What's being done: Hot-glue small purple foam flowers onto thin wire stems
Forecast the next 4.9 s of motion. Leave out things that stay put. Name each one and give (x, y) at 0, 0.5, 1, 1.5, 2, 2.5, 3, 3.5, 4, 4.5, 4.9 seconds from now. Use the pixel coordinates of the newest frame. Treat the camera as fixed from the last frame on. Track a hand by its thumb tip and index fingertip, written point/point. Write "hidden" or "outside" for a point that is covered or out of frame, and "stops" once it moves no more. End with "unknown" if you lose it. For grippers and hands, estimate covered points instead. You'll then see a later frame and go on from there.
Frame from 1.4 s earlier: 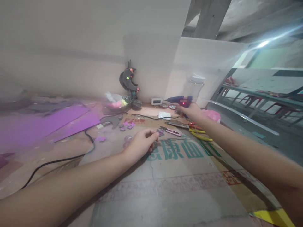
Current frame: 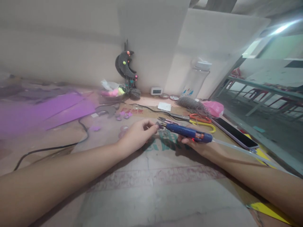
blue hot glue gun: (188, 132) (187, 133) (187, 132) (187, 133) (188, 133) (187, 134) (200, 112) (177, 95) (175, 100) stops
pink thread snips: (169, 122) (169, 122) (169, 122) (169, 122) (169, 122) (169, 122) (169, 122) (169, 122) (169, 122) (171, 122) (181, 115)
right hand: (178, 139)/(181, 138) (179, 137)/(183, 138) (179, 138)/(181, 137) (179, 138)/(181, 136) (179, 138)/(180, 136) (178, 138)/(181, 138) (194, 115)/(186, 127) (174, 100)/(176, 102) (175, 106)/(178, 104) (168, 122)/(167, 119) (177, 115)/(174, 117)

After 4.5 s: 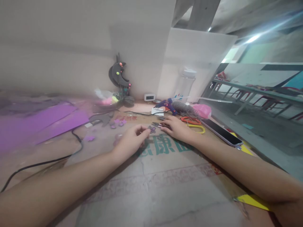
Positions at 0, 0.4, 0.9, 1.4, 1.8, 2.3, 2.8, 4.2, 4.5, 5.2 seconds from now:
pink thread snips: (162, 127) (170, 121) (166, 129) (166, 130) (165, 130) (165, 130) (164, 122) (161, 127) stops
small purple foam flower: (116, 122) (116, 122) (116, 122) (116, 122) (116, 122) (116, 122) (116, 122) (116, 122) (123, 122) (142, 124)
left hand: (151, 130)/(148, 135) (153, 132)/(150, 137) (153, 135)/(151, 139) (154, 136)/(152, 140) (153, 135)/(151, 139) (154, 136)/(152, 140) (154, 135)/(151, 139) (114, 114)/(113, 117) unknown
right hand: (161, 127)/(160, 124) (169, 120)/(166, 121) (166, 127)/(167, 130) (165, 128)/(166, 131) (166, 128)/(167, 130) (165, 128)/(166, 131) (168, 122)/(163, 120) (164, 126)/(161, 125) stops

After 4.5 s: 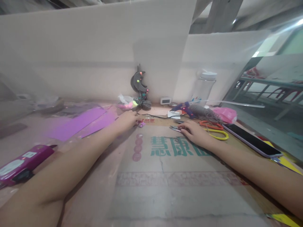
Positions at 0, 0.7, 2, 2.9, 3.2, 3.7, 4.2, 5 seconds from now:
pink thread snips: (178, 130) (177, 130) (176, 129) (176, 129) (176, 129) (185, 134) (185, 128) (185, 128)
small purple foam flower: (143, 124) (161, 126) (171, 140) (166, 130) (169, 135) (167, 130) (163, 127) (166, 130)
right hand: (181, 129)/(178, 128) (181, 129)/(178, 128) (173, 139)/(173, 142) (173, 139)/(172, 138) (176, 136)/(174, 138) (178, 136)/(175, 135) (172, 153)/(164, 144) (175, 136)/(178, 144)

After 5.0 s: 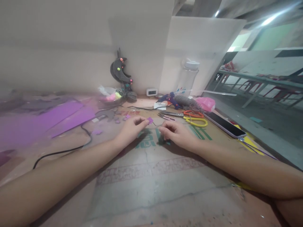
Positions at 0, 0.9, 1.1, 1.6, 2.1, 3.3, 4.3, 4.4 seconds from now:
small purple foam flower: (150, 120) (150, 122) (155, 127) (156, 128) (156, 128) (154, 126) stops
left hand: (150, 121)/(149, 124) (150, 121)/(149, 127) (154, 126)/(153, 132) (152, 124)/(155, 124) (153, 125)/(153, 130) stops
right hand: (159, 126)/(163, 133) (160, 123)/(160, 125) (159, 123)/(160, 125) (157, 126)/(159, 131) (158, 126)/(159, 130) (160, 124)/(162, 129) (163, 127)/(160, 127) (162, 126)/(160, 126)

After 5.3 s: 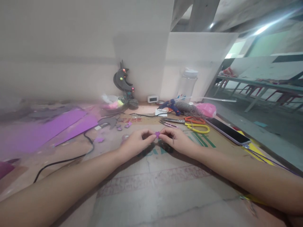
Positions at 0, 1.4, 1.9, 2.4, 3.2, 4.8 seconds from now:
left hand: (157, 135)/(155, 140) (157, 137)/(157, 142) (154, 131)/(153, 138) (155, 134)/(157, 138) (157, 136)/(156, 140) (151, 131)/(150, 137)
right hand: (159, 136)/(159, 138) (161, 137)/(155, 131) (161, 136)/(161, 138) (160, 134)/(160, 138) (160, 135)/(160, 140) (176, 109)/(176, 104)

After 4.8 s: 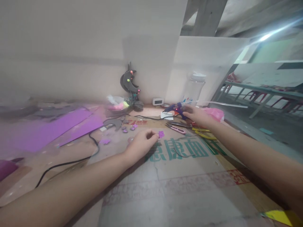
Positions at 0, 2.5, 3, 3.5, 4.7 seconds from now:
blue hot glue gun: (176, 109) (186, 140) (186, 140) (186, 140) (188, 132)
right hand: (183, 113)/(182, 108) (181, 145)/(181, 143) (181, 144)/(183, 145) (180, 143)/(182, 143) (183, 135)/(183, 137)

